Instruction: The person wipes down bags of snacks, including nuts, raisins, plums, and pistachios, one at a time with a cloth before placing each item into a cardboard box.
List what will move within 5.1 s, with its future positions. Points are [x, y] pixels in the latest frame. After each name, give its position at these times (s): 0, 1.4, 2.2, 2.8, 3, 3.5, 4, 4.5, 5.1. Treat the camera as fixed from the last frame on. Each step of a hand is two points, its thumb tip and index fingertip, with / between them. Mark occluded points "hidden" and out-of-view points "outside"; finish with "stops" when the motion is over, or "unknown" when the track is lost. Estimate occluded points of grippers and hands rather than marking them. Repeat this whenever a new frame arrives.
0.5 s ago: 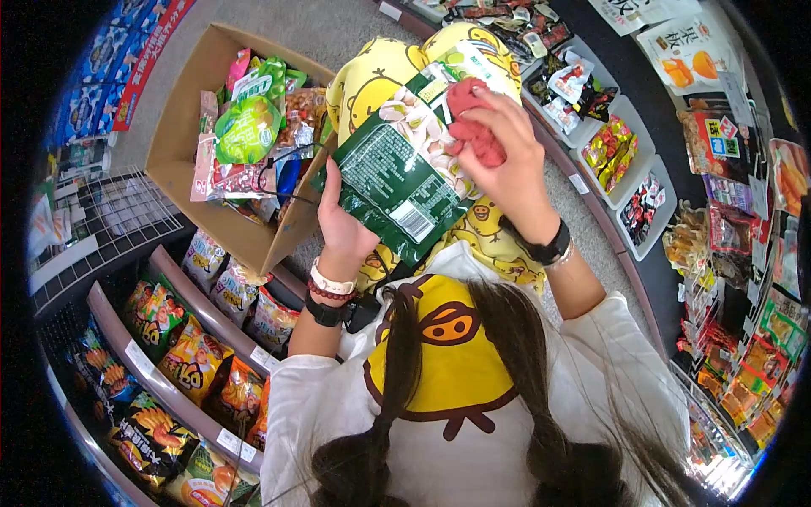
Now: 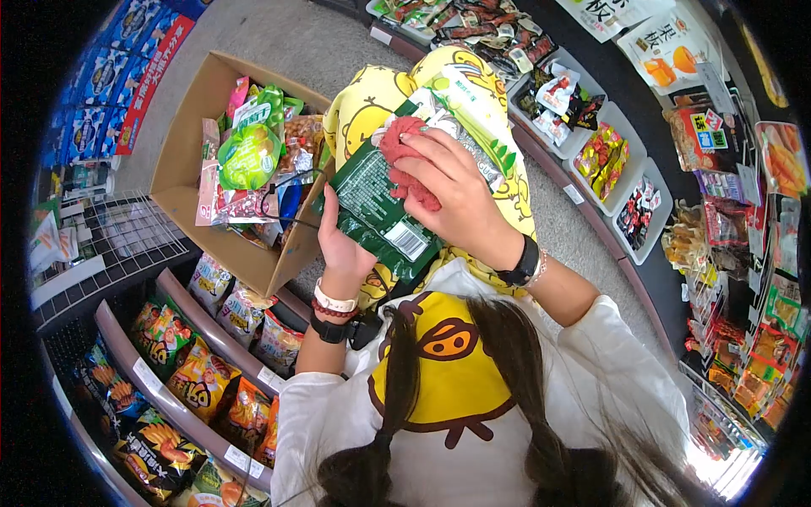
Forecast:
green and white pistachio bag: [422, 172] [483, 207] [385, 155] [389, 154] [391, 146] [393, 152] stops
red cloth: [409, 160] hidden [479, 128] [393, 246] [399, 229] [381, 219] [414, 193] [424, 140] [405, 98]
left hand: [326, 185]/[370, 161] [440, 280]/[424, 188] [357, 169]/[376, 152] [343, 155]/[380, 142] [334, 152]/[387, 140] [332, 158]/[383, 148] [332, 158]/[376, 142] [338, 157]/[378, 140] [347, 159]/[378, 144]
right hand: [421, 182]/[413, 154] [544, 233]/[474, 200] [470, 148]/[480, 96] [411, 280]/[377, 251] [413, 253]/[378, 216] [403, 258]/[374, 231] [426, 221]/[403, 190] [427, 168]/[409, 135] [407, 116]/[389, 84]

